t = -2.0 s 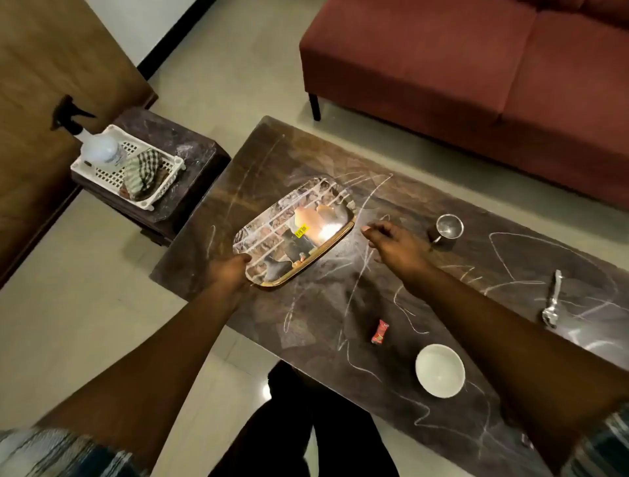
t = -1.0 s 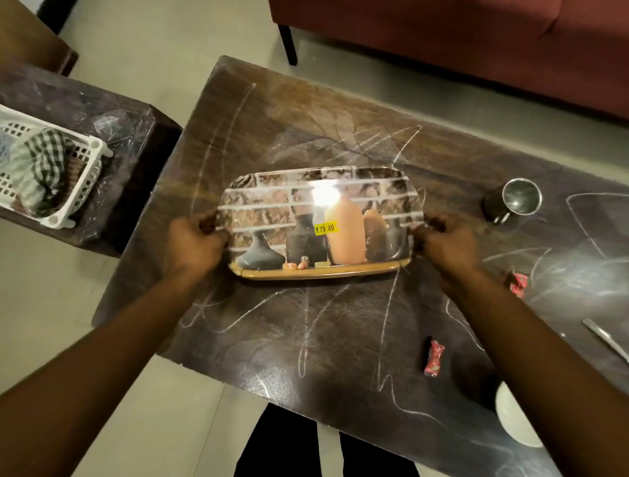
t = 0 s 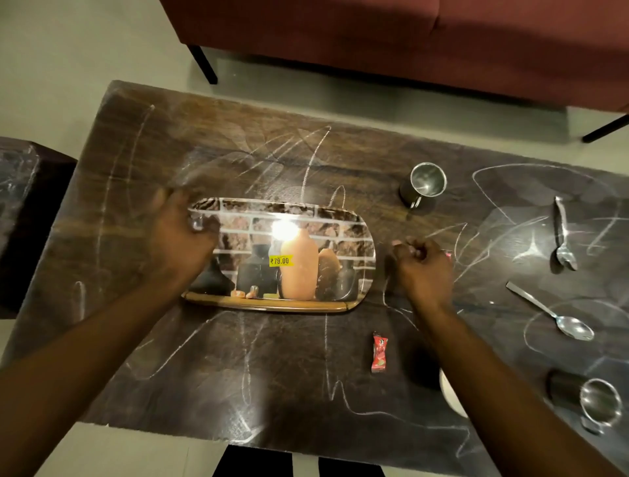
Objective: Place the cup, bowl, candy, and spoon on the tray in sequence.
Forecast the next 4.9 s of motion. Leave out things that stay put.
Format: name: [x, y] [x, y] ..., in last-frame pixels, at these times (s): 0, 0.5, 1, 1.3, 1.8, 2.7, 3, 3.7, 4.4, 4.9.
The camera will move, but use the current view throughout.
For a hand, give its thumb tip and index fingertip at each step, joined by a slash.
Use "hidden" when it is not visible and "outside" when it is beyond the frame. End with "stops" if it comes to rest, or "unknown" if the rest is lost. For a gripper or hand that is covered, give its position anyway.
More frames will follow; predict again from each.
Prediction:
small steel cup: [426, 183] [426, 183] [415, 175] [329, 184] [214, 224] [212, 219] stops
small steel cup: [592, 399] [592, 399] [592, 399] [592, 399] [592, 399] [592, 399] [592, 399] [592, 399] [603, 385] [433, 263]
left hand: [213, 223]/[202, 201] [394, 185]/[395, 162] [395, 190]/[400, 162] [302, 207]/[306, 176] [197, 252]/[204, 219] [177, 222]/[177, 191] [307, 227]/[319, 202] [577, 351]/[582, 330] [581, 389]/[600, 361] [399, 270]/[408, 246]
right hand: [394, 241]/[400, 238] [441, 205]/[448, 185] [407, 202]/[421, 165] [319, 214]/[330, 171] [215, 251]/[219, 209] [240, 239]/[252, 196] [352, 245]/[365, 213] outside [606, 419]/[622, 374] [426, 296]/[441, 243]

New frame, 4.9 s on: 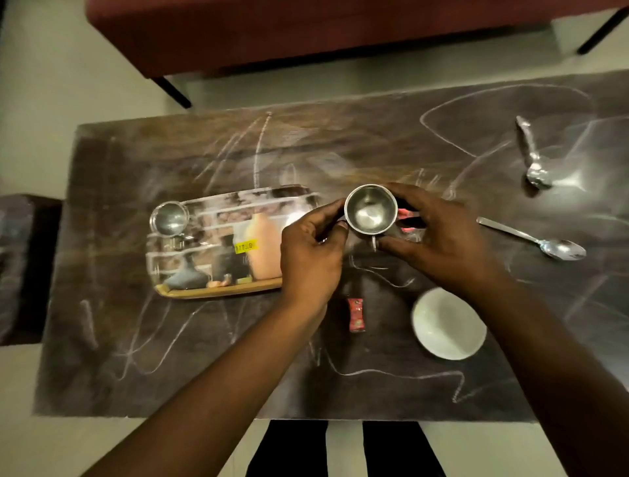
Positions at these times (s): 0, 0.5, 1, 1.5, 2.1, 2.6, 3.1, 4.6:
small steel cup: [371, 210] [231, 215] [218, 209] stops
white bowl: [448, 324] [448, 324] [448, 324] [448, 324] [448, 324] [452, 325] [370, 278] [200, 263]
left hand: [337, 225]/[340, 200] [211, 238]/[209, 227] [214, 235]/[210, 222] [213, 239]/[210, 227] [331, 259]/[323, 245] [424, 312]/[421, 293] [344, 274]/[339, 266] [195, 272]/[177, 265]
right hand: [370, 244]/[373, 189] [231, 239]/[226, 194] [225, 230]/[219, 193] [226, 231]/[224, 184] [368, 239]/[368, 219] [472, 309]/[479, 291] [400, 267]/[396, 257] [270, 255]/[276, 249]

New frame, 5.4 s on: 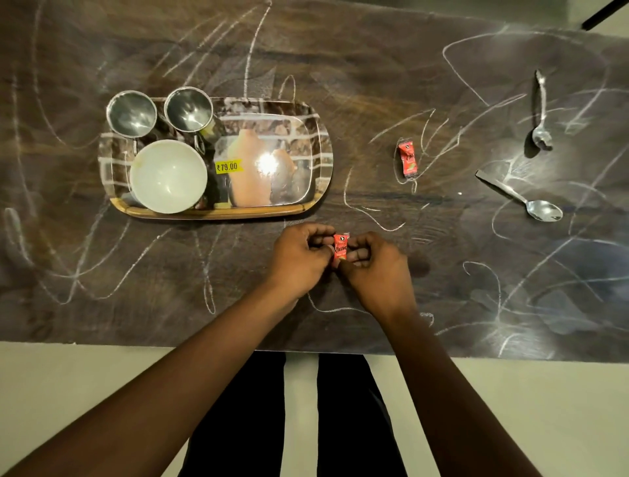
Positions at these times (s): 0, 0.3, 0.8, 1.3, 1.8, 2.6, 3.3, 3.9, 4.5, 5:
red wrapped candy: [340, 246] [322, 219] [261, 134] stops
red wrapped candy: [408, 158] [408, 158] [408, 158] [408, 158] [406, 157] [403, 154] [292, 128] [286, 130] stops
left hand: [324, 250]/[332, 231] [307, 227]/[313, 205] [263, 163]/[270, 167] [267, 151]/[273, 149] [301, 162]/[302, 158] [406, 177]/[411, 161] [289, 150]/[288, 147] [289, 156]/[288, 155] [369, 157]/[372, 140] [497, 197]/[492, 189]
right hand: [342, 261]/[346, 248] [324, 225]/[327, 225] [273, 134]/[267, 137] [271, 127]/[272, 132] [335, 121]/[339, 128] [406, 154]/[412, 153] [298, 130]/[300, 131] [295, 128]/[299, 130] [432, 137]/[430, 141] [572, 215]/[575, 216]

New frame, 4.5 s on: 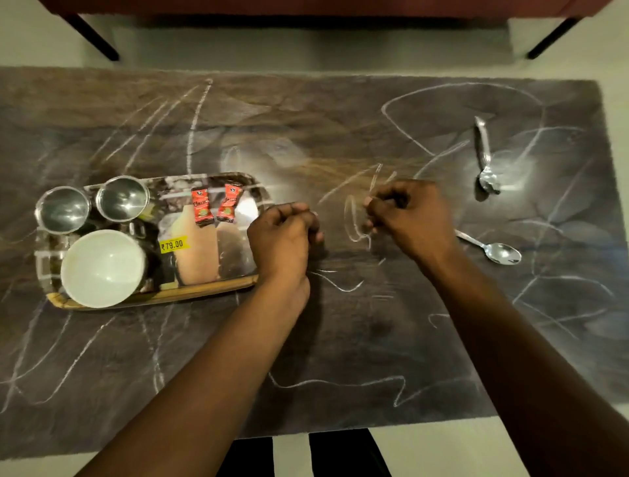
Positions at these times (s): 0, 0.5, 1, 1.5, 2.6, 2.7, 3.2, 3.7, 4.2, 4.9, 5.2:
steel spoon: [486, 246] [486, 246] [463, 236] [326, 224] [213, 238] [212, 237] [206, 238] stops
steel spoon: [486, 155] [486, 155] [486, 155] [486, 155] [486, 155] [486, 155] [486, 155] [486, 155] [482, 153] [291, 219] [224, 257]
left hand: [311, 225]/[310, 210] [450, 248]/[444, 241] [429, 240]/[412, 230] [273, 231]/[268, 228] [207, 243]/[208, 246] [208, 242]/[209, 246] [239, 221]/[234, 227] [384, 204]/[377, 202] [422, 185]/[420, 189] [246, 218]/[250, 223] [179, 264]/[185, 264]
right hand: [371, 201]/[369, 205] [529, 259]/[533, 257] [509, 250]/[506, 249] [365, 230]/[366, 229] [254, 230]/[255, 234] [253, 229]/[256, 232] [287, 204]/[296, 214] [487, 183]/[480, 199] [492, 186]/[491, 189] [328, 223]/[329, 223] [266, 251]/[266, 251]

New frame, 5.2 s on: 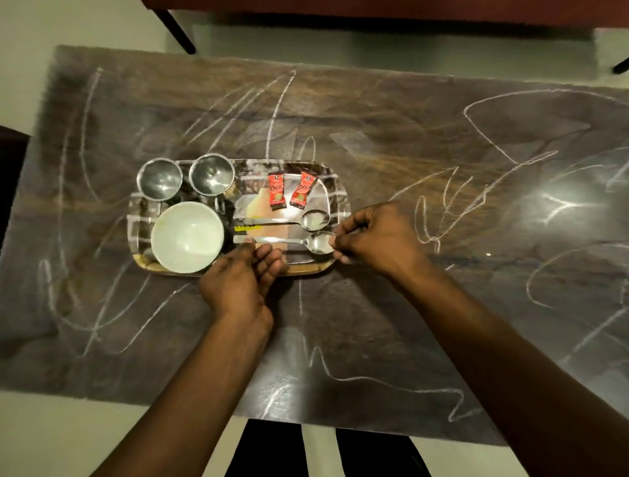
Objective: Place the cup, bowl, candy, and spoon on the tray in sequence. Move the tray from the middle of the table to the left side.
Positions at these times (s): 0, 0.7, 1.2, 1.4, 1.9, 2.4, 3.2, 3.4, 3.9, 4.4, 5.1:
printed serving tray: [239, 217] [239, 217] [239, 217] [239, 217] [242, 219] [205, 205] [83, 205] [83, 211] [93, 219] [94, 224] [94, 224]
steel spoon: [295, 241] [290, 248] [125, 170] stops
left hand: [255, 242]/[259, 243] [261, 253]/[268, 257] [242, 263]/[240, 270] [133, 258]/[136, 262] [131, 239]/[139, 228] [78, 248]/[79, 233] [2, 317]/[15, 313] [28, 324]/[29, 320] [61, 326]/[62, 323] outside unknown
right hand: [336, 241]/[338, 240] [323, 241]/[323, 241] [331, 233]/[335, 235] [348, 211]/[353, 210] [344, 224]/[339, 213] [313, 189]/[307, 179] [133, 105]/[118, 104] [115, 113]/[103, 111] [110, 114]/[97, 114] outside unknown

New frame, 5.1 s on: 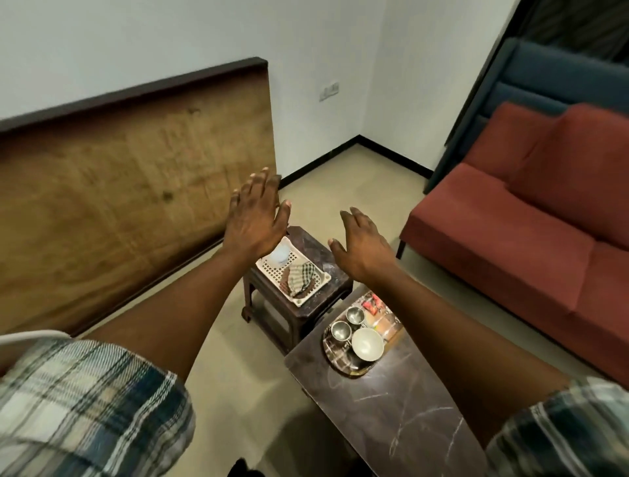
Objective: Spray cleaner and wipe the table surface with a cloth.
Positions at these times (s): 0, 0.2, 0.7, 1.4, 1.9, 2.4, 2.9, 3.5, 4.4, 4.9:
white spray bottle with black trigger: [279, 254] [279, 254] [279, 254] [282, 250] [315, 214] [502, 156] outside outside outside outside
green and white checkered cloth: [301, 277] [301, 277] [301, 277] [298, 271] [321, 244] [472, 262] outside outside outside outside
left hand: [282, 201]/[272, 177] [249, 205]/[241, 186] [261, 226]/[252, 215] [287, 243]/[294, 228] [327, 197]/[333, 191] [603, 104]/[589, 108] outside outside outside outside
right hand: [328, 239]/[342, 210] [303, 244]/[320, 220] [297, 262]/[309, 257] [298, 270]/[307, 270] [322, 244]/[324, 246] [493, 270]/[499, 272] outside outside outside outside

